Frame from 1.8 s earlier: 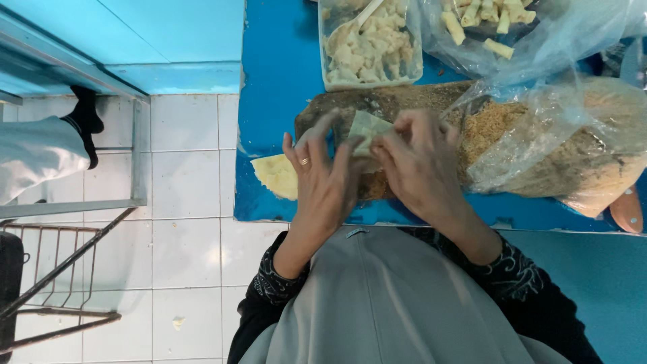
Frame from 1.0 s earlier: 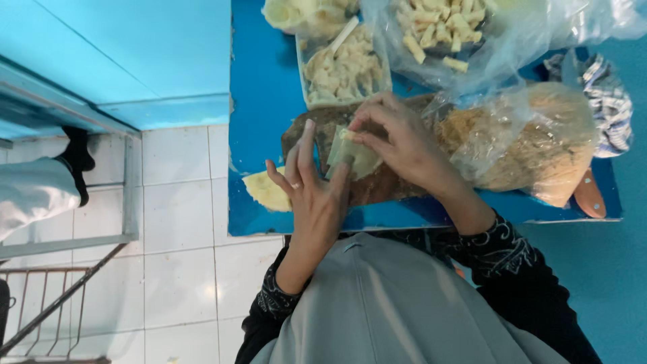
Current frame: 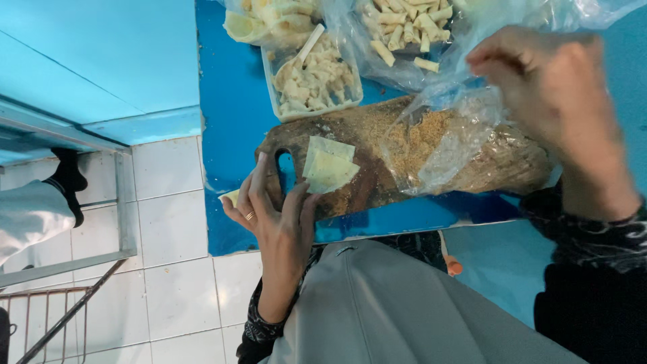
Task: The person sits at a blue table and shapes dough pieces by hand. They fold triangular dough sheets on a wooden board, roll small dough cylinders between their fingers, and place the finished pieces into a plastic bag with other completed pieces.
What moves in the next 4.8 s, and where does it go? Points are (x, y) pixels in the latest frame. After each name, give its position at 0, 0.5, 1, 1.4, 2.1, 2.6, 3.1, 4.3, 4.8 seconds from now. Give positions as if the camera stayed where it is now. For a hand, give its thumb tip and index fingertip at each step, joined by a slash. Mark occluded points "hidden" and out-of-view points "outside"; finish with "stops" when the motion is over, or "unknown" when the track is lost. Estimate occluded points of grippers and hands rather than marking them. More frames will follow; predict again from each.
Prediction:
small loosely rolled dough piece: hidden hidden (414, 39) (378, 174) (335, 192) (329, 189) (343, 197) stops
left hand: (315, 196)/(305, 188) (308, 201)/(300, 193) (315, 195)/(307, 184) (373, 205)/(357, 173) (333, 207)/(323, 202) (328, 206)/(314, 192) (342, 213)/(336, 202) (339, 217)/(332, 203) (337, 210)/(333, 197)
right hand: (478, 62)/(476, 61) outside (424, 46)/(417, 16) (386, 186)/(378, 162) (386, 86)/(357, 76) (389, 89)/(362, 87) (383, 76)/(370, 88) (352, 209)/(354, 196) (349, 196)/(345, 188)

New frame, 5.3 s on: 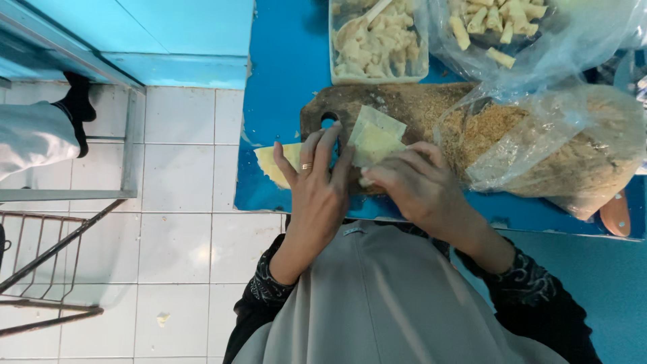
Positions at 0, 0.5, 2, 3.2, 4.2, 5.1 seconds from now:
left hand: (340, 174)/(347, 147) (353, 157)/(353, 138) (352, 160)/(347, 157) (355, 170)/(357, 152) (363, 145)/(360, 139) (360, 144)/(365, 127)
right hand: (378, 187)/(373, 171) (505, 48)/(511, 14) (411, 154)/(397, 134) (392, 157)/(385, 145) (380, 153)/(380, 141) (377, 134)/(381, 121)

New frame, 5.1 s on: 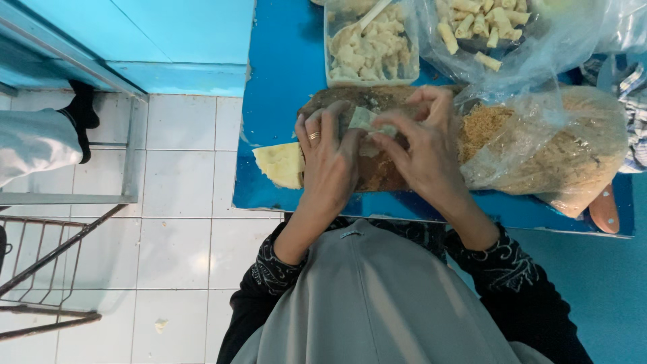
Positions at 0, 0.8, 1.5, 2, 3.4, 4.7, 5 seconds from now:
thin triangular dough sheet: (376, 131) (366, 116) hidden hidden hidden hidden hidden
left hand: (356, 146)/(361, 130) (347, 137)/(345, 119) (349, 143)/(340, 134) (349, 147)/(342, 142) (364, 143)/(359, 138) (358, 137)/(350, 120) (356, 125)/(352, 106)
right hand: (372, 136)/(376, 124) (362, 103)/(378, 89) (529, 5)/outside (467, 149)/(458, 132) (381, 138)/(383, 123) (368, 126)/(376, 118) (372, 133)/(375, 124)

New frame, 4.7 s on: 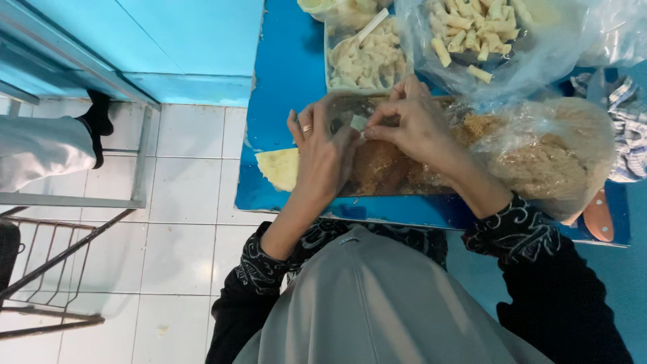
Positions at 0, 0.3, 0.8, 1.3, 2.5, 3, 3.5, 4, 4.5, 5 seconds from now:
stack of yellow triangular dough sheets: (280, 168) (280, 168) (280, 168) (280, 168) (282, 168) (349, 164) (391, 120) (356, 142) (351, 141) (336, 148)
left hand: (358, 145)/(350, 129) (356, 133)/(352, 115) (347, 140)/(350, 125) (349, 128)/(344, 104) (281, 166)/(270, 147) (287, 163)/(272, 139) (308, 156)/(297, 133) (344, 154)/(347, 146) (334, 152)/(341, 141) (317, 157)/(324, 147)
right hand: (368, 134)/(376, 127) (371, 141)/(374, 133) (371, 139)/(371, 128) (367, 131)/(371, 123) (453, 29)/(477, 1) (355, 161)/(349, 132) (388, 124)/(393, 87) (368, 168)/(376, 143) (378, 151)/(375, 141) (366, 162)/(367, 152)

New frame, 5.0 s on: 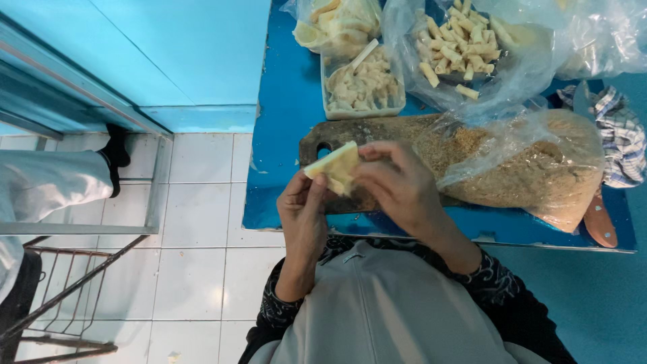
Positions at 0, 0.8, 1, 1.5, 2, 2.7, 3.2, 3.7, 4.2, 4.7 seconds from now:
stack of yellow triangular dough sheets: (336, 167) (295, 179) (293, 179) (392, 184) (395, 201) (328, 176) (350, 170) (347, 189) (296, 184) (290, 175)
thin triangular dough sheet: hidden hidden hidden hidden (448, 175) (381, 150) stops
thin triangular dough sheet: hidden hidden hidden hidden hidden hidden hidden (373, 185) (413, 141) (378, 163)
left hand: (319, 176)/(326, 167) (264, 185)/(279, 173) (263, 184)/(277, 173) (375, 188)/(361, 174) (386, 194)/(369, 181) (324, 184)/(307, 154) (355, 190)/(338, 160) (350, 194)/(337, 165) (294, 187)/(281, 168) (312, 181)/(303, 164)
right hand: (366, 179)/(367, 170) (423, 203)/(424, 195) (631, 149)/(642, 145) outside (458, 172)/(454, 163) (381, 189)/(378, 174) (369, 196)/(372, 181) (391, 184)/(386, 176) (421, 157)/(427, 147) (391, 178)/(390, 170)

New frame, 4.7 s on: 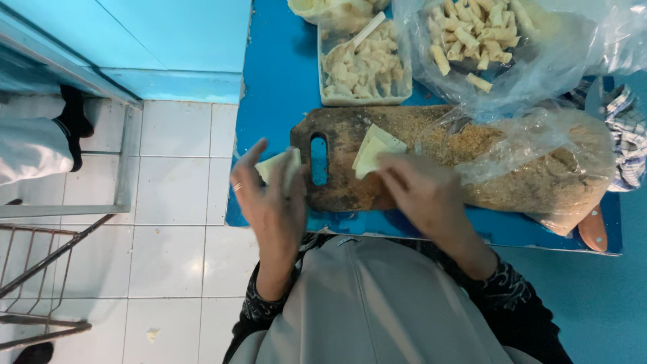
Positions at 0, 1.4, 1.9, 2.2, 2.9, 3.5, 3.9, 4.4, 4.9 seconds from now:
left hand: (302, 171)/(294, 152) (384, 198)/(371, 169) (385, 207)/(368, 174) (386, 206)/(368, 175) (389, 209)/(370, 168) (384, 210)/(365, 166) (354, 186)/(347, 167) (348, 177)/(344, 167) (352, 181)/(352, 169)
right hand: (387, 170)/(386, 161) (440, 108)/(407, 79) (383, 98)/(387, 95) (394, 101)/(397, 90) (406, 135)/(382, 124) (433, 124)/(393, 94) (441, 178)/(437, 142) (432, 168)/(437, 141) (396, 176)/(384, 148)

